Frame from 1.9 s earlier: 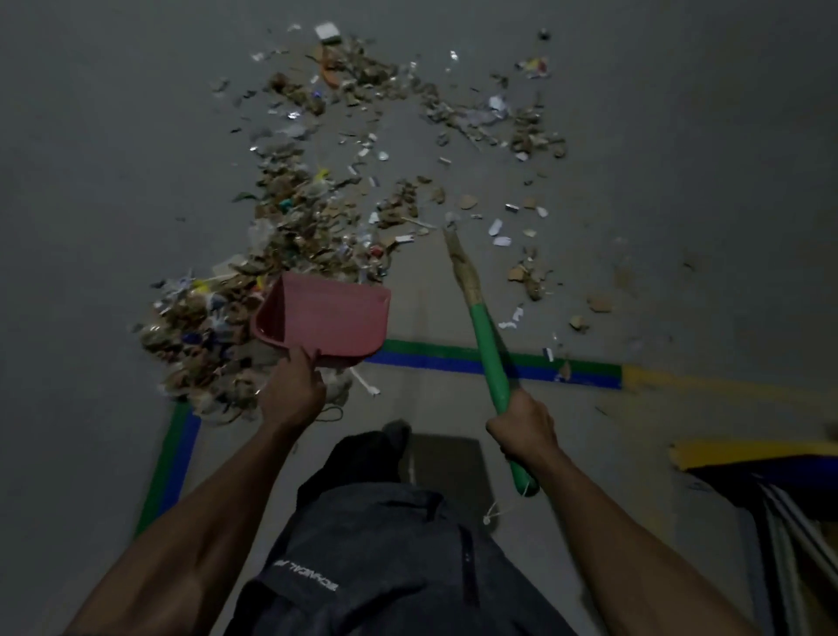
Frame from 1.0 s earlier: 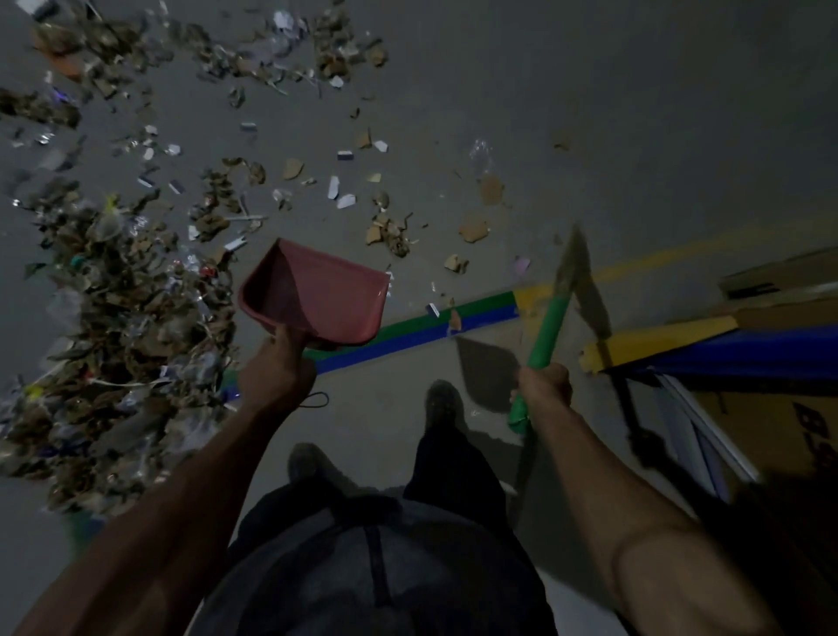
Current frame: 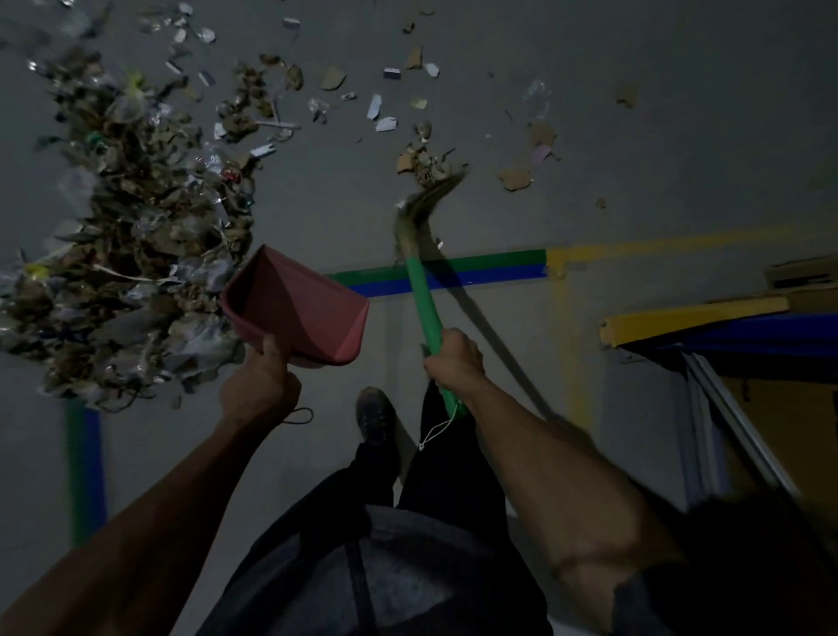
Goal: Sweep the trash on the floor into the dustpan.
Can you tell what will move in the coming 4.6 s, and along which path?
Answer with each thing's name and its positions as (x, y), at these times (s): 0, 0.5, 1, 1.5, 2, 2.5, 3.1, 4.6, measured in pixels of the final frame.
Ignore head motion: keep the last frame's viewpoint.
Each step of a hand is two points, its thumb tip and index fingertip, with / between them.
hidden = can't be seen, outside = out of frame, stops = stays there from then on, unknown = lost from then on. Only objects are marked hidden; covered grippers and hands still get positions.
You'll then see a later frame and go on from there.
red plastic dustpan: (296, 308) (274, 326) (258, 337) (343, 247) (409, 183) (365, 216) (359, 187) outside
green-handled grass broom: (424, 299) (502, 336) (355, 301) (533, 209) (603, 208) (443, 180) (517, 119) outside
left hand: (281, 376)/(270, 352) (263, 394)/(249, 367) (255, 399)/(239, 374) (334, 309)/(332, 280) (395, 243)/(393, 217) (363, 274)/(360, 252) (362, 242)/(344, 220) (379, 45)/(373, 29)
right hand: (433, 361)/(440, 347) (493, 406)/(500, 399) (396, 361)/(394, 342) (530, 301)/(532, 276) (596, 257)/(604, 254) (477, 237)/(476, 223) (541, 205)/(545, 175) (550, 67)/(564, 48)

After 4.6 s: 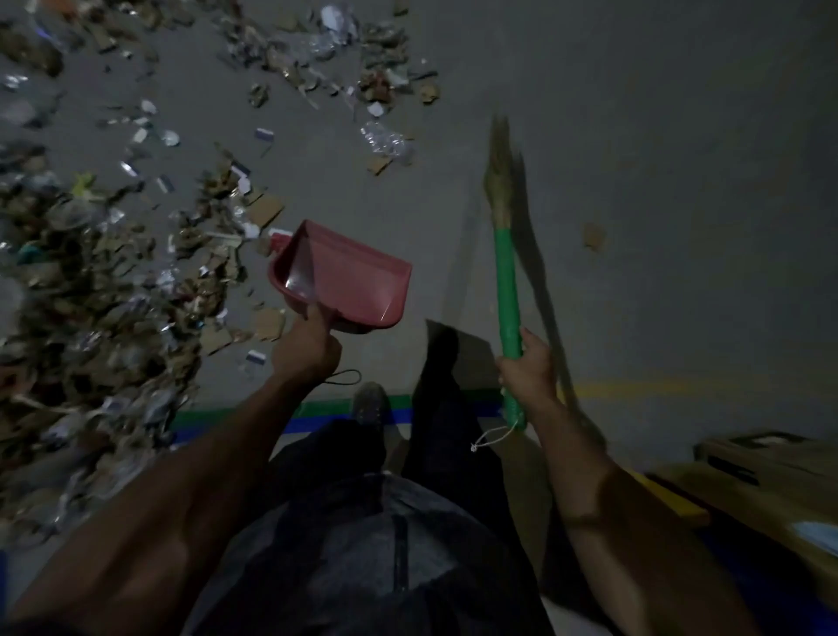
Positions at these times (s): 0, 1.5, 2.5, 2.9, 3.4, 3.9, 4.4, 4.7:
red plastic dustpan: (340, 277) (347, 204) (347, 138) (341, 149) (343, 102) (294, 44) outside outside
green-handled grass broom: (505, 278) (391, 151) (431, 62) (341, 87) outside outside outside outside
left hand: (325, 341)/(323, 307) (352, 250)/(341, 236) (359, 181)/(347, 170) (357, 190)/(344, 184) (363, 148)/(347, 145) (316, 87)/(304, 86) (296, 5)/(281, 8) outside
right hand: (500, 362)/(517, 328) (449, 197)/(439, 184) (458, 101)/(459, 93) (405, 113)/(392, 108) (482, 44)/(460, 28) (423, 18)/(419, 18) outside outside

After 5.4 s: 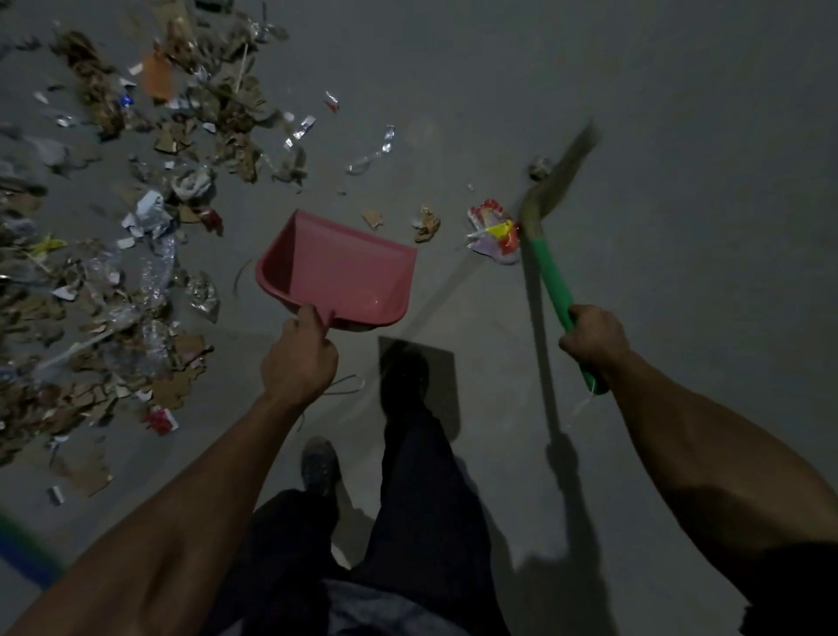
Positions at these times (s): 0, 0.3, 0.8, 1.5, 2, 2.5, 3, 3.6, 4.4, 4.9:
red plastic dustpan: (338, 270) (311, 291) (276, 312) (243, 328) (184, 321) (57, 293) outside outside outside outside
green-handled grass broom: (549, 270) (458, 267) (473, 275) (380, 305) (395, 251) (203, 207) (31, 248) (80, 219) outside (218, 278)
left hand: (320, 342)/(311, 325) (300, 358)/(292, 346) (270, 384)/(258, 362) (245, 394)/(233, 375) (200, 389)/(185, 375) (67, 359)/(62, 345) (3, 386)/(0, 372) outside (11, 421)/outside (22, 444)/(11, 429)
right hand: (569, 341)/(571, 324) (500, 349)/(495, 327) (498, 389)/(506, 340) (414, 376)/(415, 362) (427, 335)/(427, 309) (247, 263)/(251, 253) (84, 288)/(89, 277) (156, 318)/(149, 265) (86, 338)/(83, 322) (271, 378)/(275, 344)

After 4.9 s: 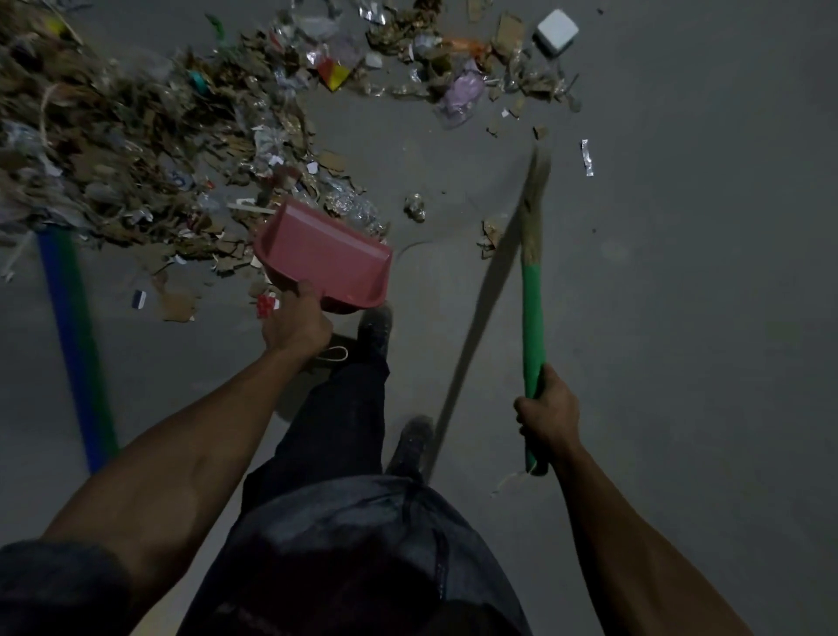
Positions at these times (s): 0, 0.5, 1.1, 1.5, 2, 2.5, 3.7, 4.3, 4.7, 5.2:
red plastic dustpan: (323, 256) (313, 240) (377, 106) (496, 10) outside (438, 16) (394, 53) (412, 39) outside outside
green-handled grass broom: (532, 308) (420, 262) (559, 110) (704, 103) (647, 75) (535, 28) (603, 100) (532, 1) outside outside
left hand: (314, 315)/(305, 295) (302, 295)/(295, 280) (363, 164)/(353, 148) (471, 67)/(464, 54) (487, 43)/(477, 30) (438, 68)/(427, 58) (399, 110)/(383, 97) (417, 95)/(400, 79) (449, 34)/(438, 24) (455, 2)/outside
right hand: (525, 405)/(533, 379) (454, 340)/(451, 323) (547, 223)/(562, 185) (652, 163)/(661, 161) (640, 132)/(641, 131) (566, 89)/(559, 81) (619, 157)/(616, 151) (577, 89)/(571, 53) (638, 35)/(648, 31) outside

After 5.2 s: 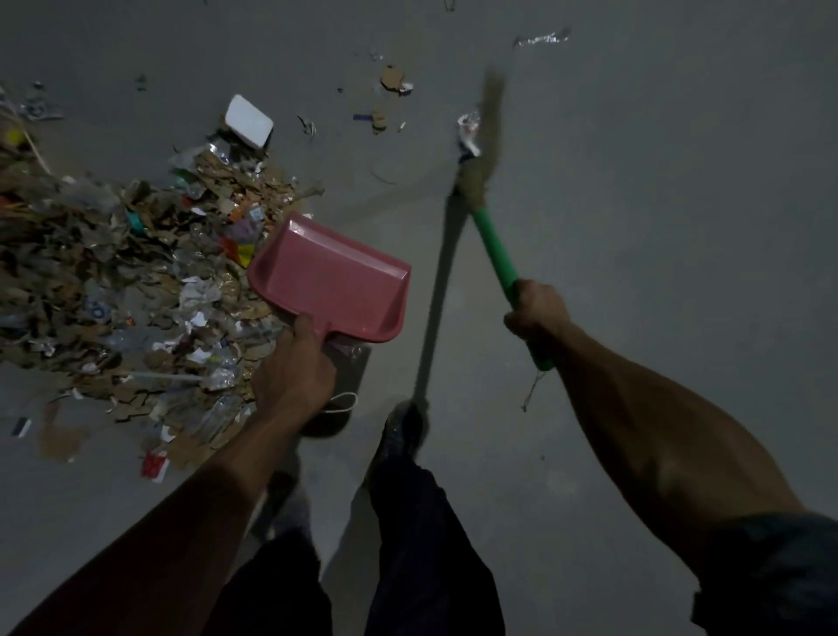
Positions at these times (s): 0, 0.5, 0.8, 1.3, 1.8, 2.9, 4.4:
red plastic dustpan: (330, 279) (334, 229) (359, 127) (336, 60) (291, 54) (220, 214) outside
green-handled grass broom: (494, 245) (494, 169) (577, 56) (493, 44) outside (521, 111) outside
pile of cardboard and plastic scraps: (124, 282) (124, 282) (124, 282) (124, 282) (124, 282) (124, 282) outside
left hand: (312, 350)/(307, 327) (326, 300)/(318, 275) (351, 196)/(347, 178) (340, 124)/(329, 107) (306, 115)/(292, 104) (266, 275)/(240, 272) outside
right hand: (512, 316)/(515, 300) (544, 293)/(540, 249) (581, 175)/(587, 153) (538, 107)/(529, 93) (526, 70)/(514, 43) (550, 193)/(552, 188) (37, 328)/(33, 307)

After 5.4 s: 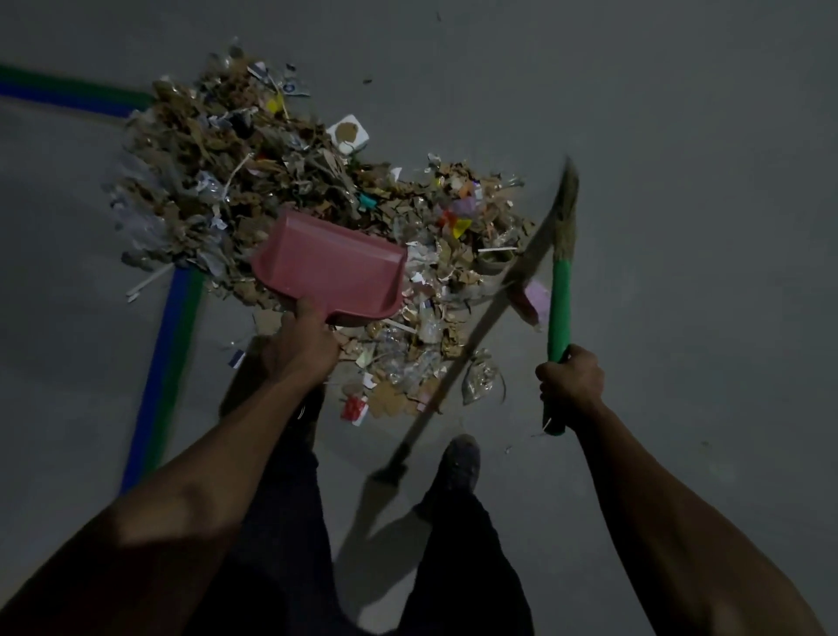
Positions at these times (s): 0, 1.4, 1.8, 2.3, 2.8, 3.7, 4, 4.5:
red plastic dustpan: (330, 266) (235, 251) (248, 247) (248, 249) (259, 251) (209, 289) (168, 351) (153, 376)
green-handled grass broom: (560, 299) (360, 303) (458, 331) (376, 295) (463, 349) (341, 368) (392, 485) (370, 498)
pile of cardboard and plastic scraps: (295, 203) (179, 153) (205, 167) (213, 170) (215, 169) (156, 204) (134, 261) (163, 260)
left hand: (319, 324)/(314, 310) (205, 306)/(217, 291) (218, 300)/(226, 284) (220, 299)/(225, 283) (228, 302)/(233, 290) (177, 347)/(184, 331) (129, 419)/(138, 391) (108, 446)/(120, 419)
right hand: (546, 374)/(552, 365) (359, 421)/(366, 391) (438, 426)/(451, 408) (369, 375)/(376, 357) (421, 458)/(438, 437) (328, 477)/(339, 452) (341, 602)/(371, 571) (335, 582)/(350, 571)

